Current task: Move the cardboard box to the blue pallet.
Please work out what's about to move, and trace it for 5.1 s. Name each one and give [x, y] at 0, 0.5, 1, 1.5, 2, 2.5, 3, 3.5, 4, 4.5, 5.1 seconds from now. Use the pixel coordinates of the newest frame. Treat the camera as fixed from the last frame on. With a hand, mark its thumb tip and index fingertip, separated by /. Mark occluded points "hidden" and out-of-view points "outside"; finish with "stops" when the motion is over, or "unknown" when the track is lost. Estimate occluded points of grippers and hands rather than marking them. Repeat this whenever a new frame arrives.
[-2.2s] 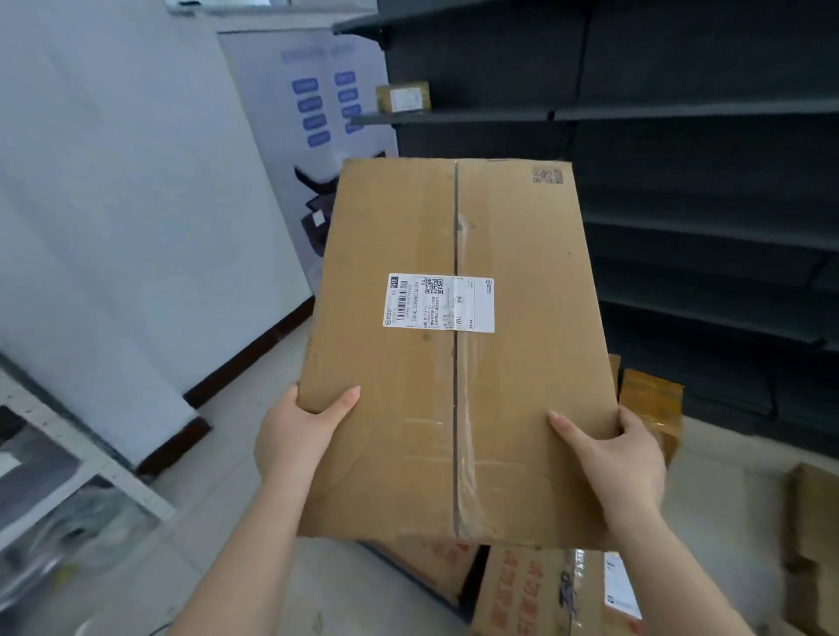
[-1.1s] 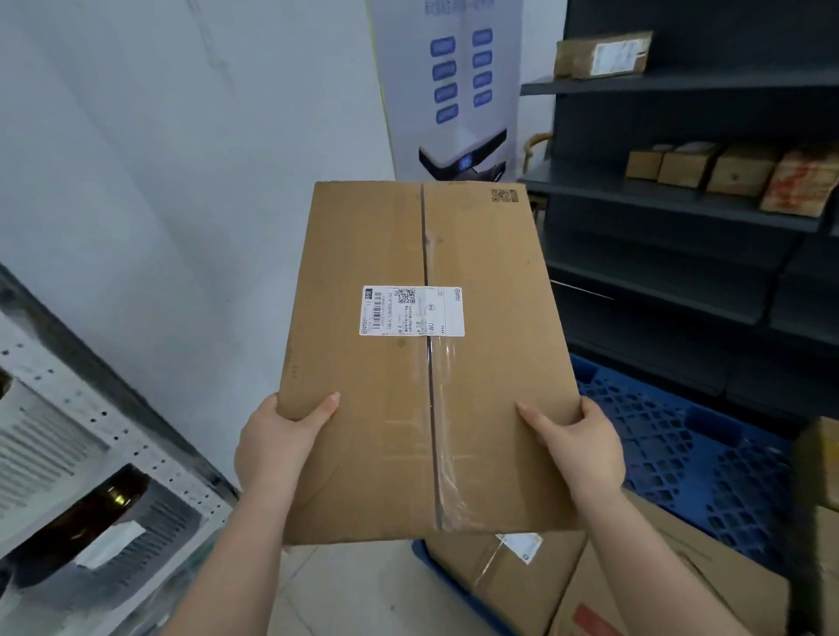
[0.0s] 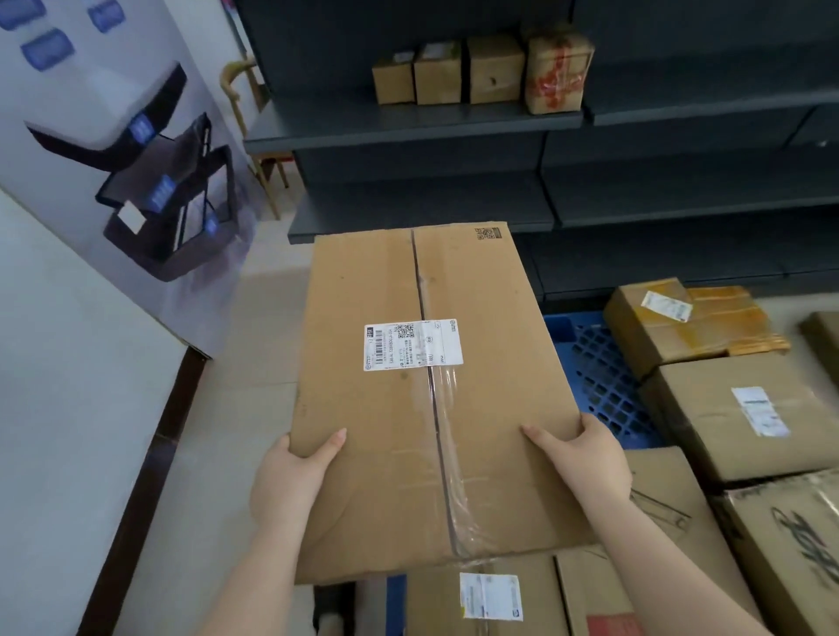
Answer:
large taped cardboard box with white label: [433, 393] [448, 340] [460, 363] [457, 395] [447, 361] stops
left hand: [345, 420]/[321, 437] [384, 331]/[372, 339] [406, 368]/[393, 370] [405, 399]/[392, 392] [414, 399]/[399, 390] [451, 527]/[438, 500] outside/[610, 632] outside outside outside outside
right hand: [523, 418]/[561, 418] [484, 333]/[509, 340] [484, 367]/[506, 373] [487, 395]/[514, 402] [484, 402]/[496, 395] [592, 533]/[601, 517] outside unknown

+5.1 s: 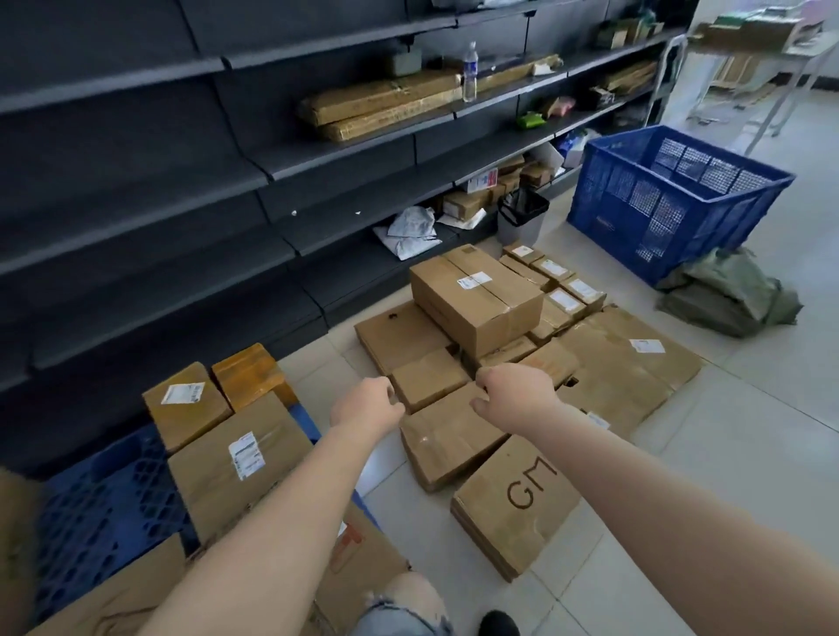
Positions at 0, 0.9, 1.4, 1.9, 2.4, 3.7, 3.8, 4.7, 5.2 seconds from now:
large cardboard box with red-stamped label: [476, 296] [476, 296] [476, 296] [476, 296] [476, 296] [465, 289] [459, 288] [443, 300] [424, 268]
left hand: [395, 397]/[390, 391] [406, 285]/[401, 279] [341, 207]/[341, 205] [331, 198]/[332, 198] [391, 186]/[392, 188] [445, 303]/[439, 310] [435, 301]/[426, 310] [411, 280]/[397, 285] [387, 224]/[380, 233]
right hand: [472, 392]/[482, 386] [463, 287]/[471, 285] [389, 215]/[400, 220] [380, 215]/[390, 222] [431, 214]/[442, 224] [448, 311]/[466, 322] [431, 309]/[446, 318] [458, 285]/[473, 303] [432, 252]/[442, 272]

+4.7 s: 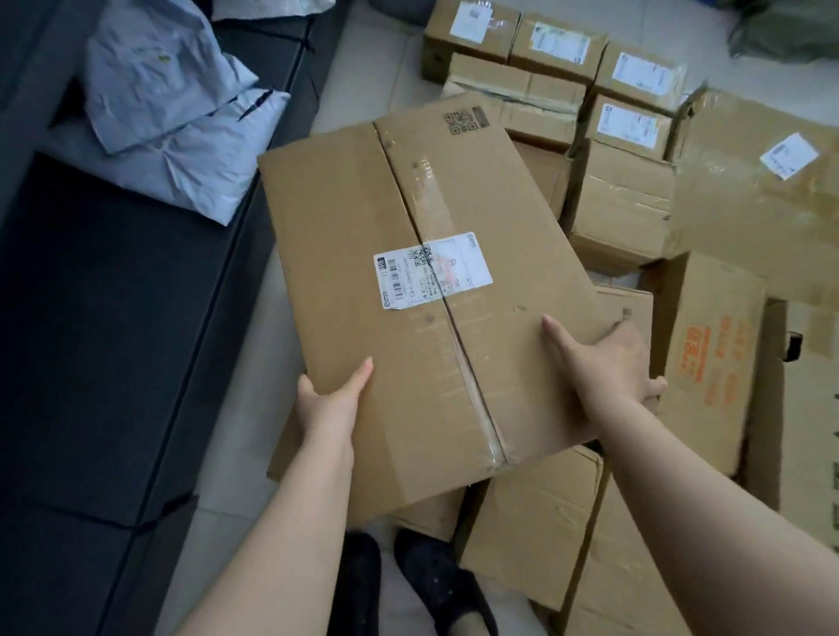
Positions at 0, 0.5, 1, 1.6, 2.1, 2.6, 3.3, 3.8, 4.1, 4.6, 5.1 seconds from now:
large cardboard box with red-stamped label: [435, 299] [443, 381] hidden hidden hidden hidden hidden hidden hidden hidden hidden
left hand: [370, 357]/[315, 368] [127, 486]/[110, 410] unknown
right hand: [550, 310]/[606, 332] [771, 555]/[788, 552] unknown

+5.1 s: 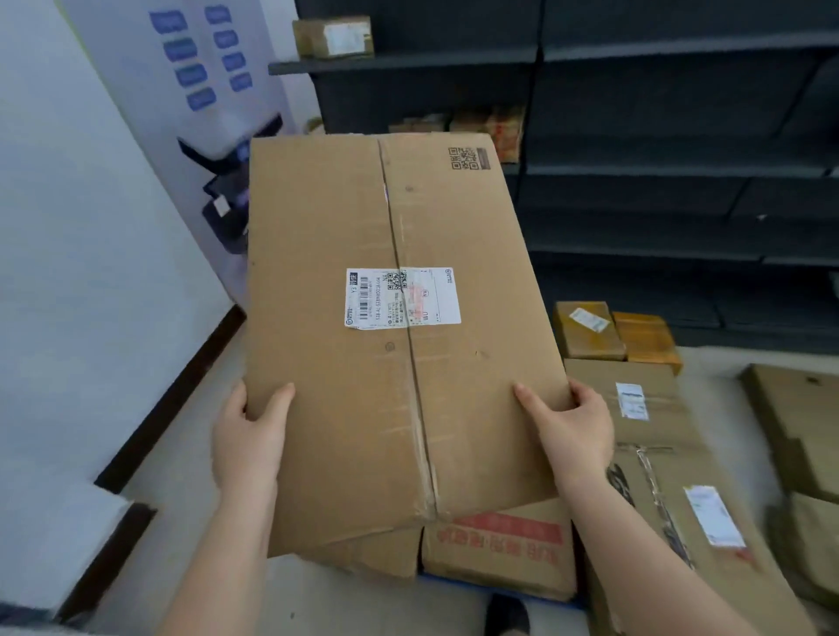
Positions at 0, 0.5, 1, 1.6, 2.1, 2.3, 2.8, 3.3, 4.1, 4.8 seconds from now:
large cardboard box with red-stamped label: [404, 334] [494, 328] [505, 339] [503, 345] stops
left hand: [291, 380]/[271, 365] [444, 305]/[435, 309] [462, 347]/[451, 354] [467, 359]/[451, 357] [463, 390]/[446, 372] [463, 386]/[452, 374] [430, 379]/[426, 378] [505, 373]/[502, 372] outside outside
right hand: [518, 379]/[564, 371] [539, 344]/[575, 346] [528, 365]/[561, 367] [521, 361]/[553, 355] [521, 399]/[546, 376] [523, 396]/[535, 380] [516, 403]/[519, 401] [581, 403]/[585, 398] outside unknown

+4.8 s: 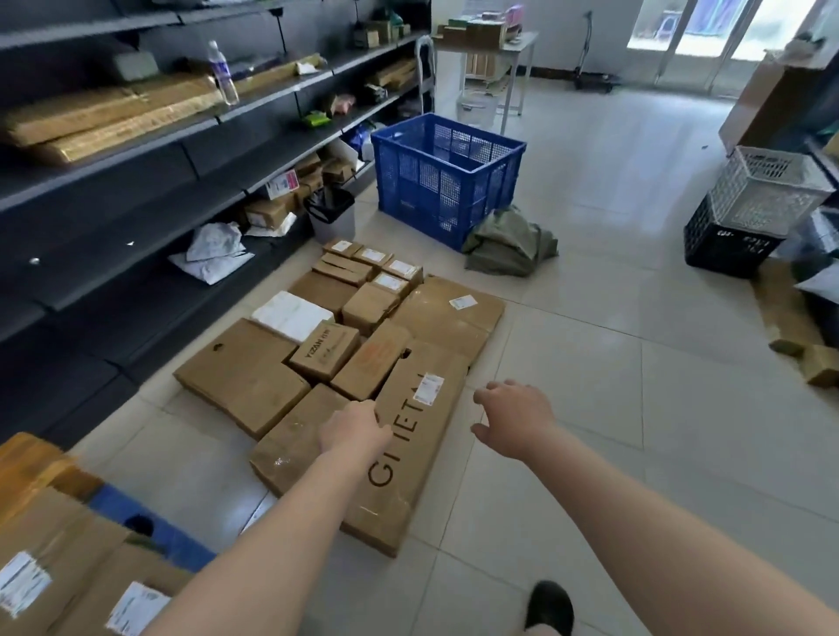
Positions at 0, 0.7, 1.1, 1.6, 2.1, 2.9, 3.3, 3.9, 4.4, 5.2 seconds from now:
long GMETAL cardboard box: [406, 433] [406, 433] [406, 433] [404, 426] [411, 431] [422, 465] outside outside outside outside
left hand: [383, 419]/[376, 421] [405, 374]/[390, 383] [400, 409]/[386, 425] [416, 457]/[430, 464] [419, 452]/[421, 474] [466, 494]/[475, 560] outside unknown
right hand: [472, 417]/[475, 397] [473, 311]/[473, 299] [447, 336]/[447, 324] [415, 412]/[401, 400] [392, 437]/[368, 414] [395, 427]/[347, 403] outside/[269, 618] outside unknown

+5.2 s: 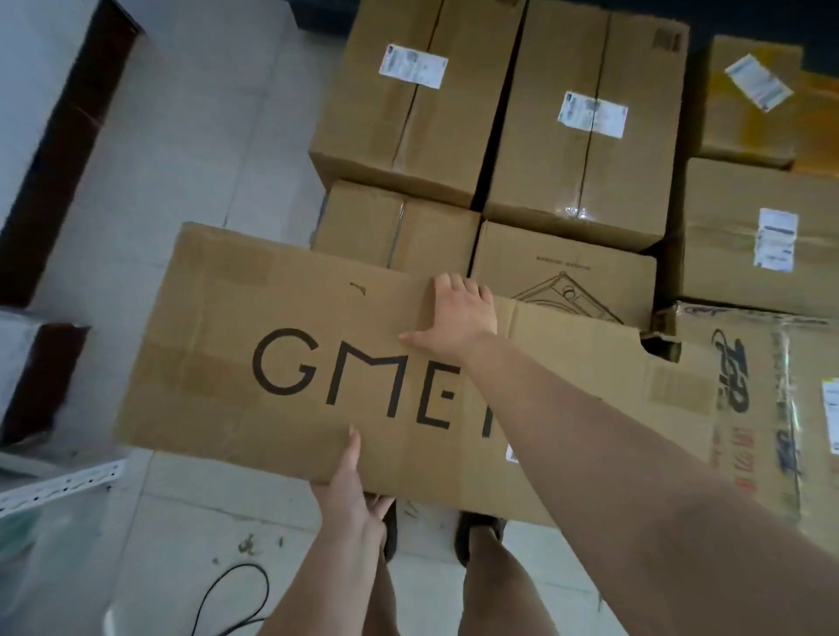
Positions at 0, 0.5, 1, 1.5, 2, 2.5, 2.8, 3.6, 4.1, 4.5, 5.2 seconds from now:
long GMETAL cardboard box: [426, 380] [432, 381] [429, 403] [463, 365] stops
left hand: [359, 421]/[346, 446] [386, 432]/[366, 446] [400, 461]/[387, 468] [358, 441]/[362, 456] outside outside outside outside outside outside unknown
right hand: [401, 331]/[435, 275] [401, 343]/[435, 285] [407, 355]/[433, 291] [540, 437]/[538, 418] outside unknown

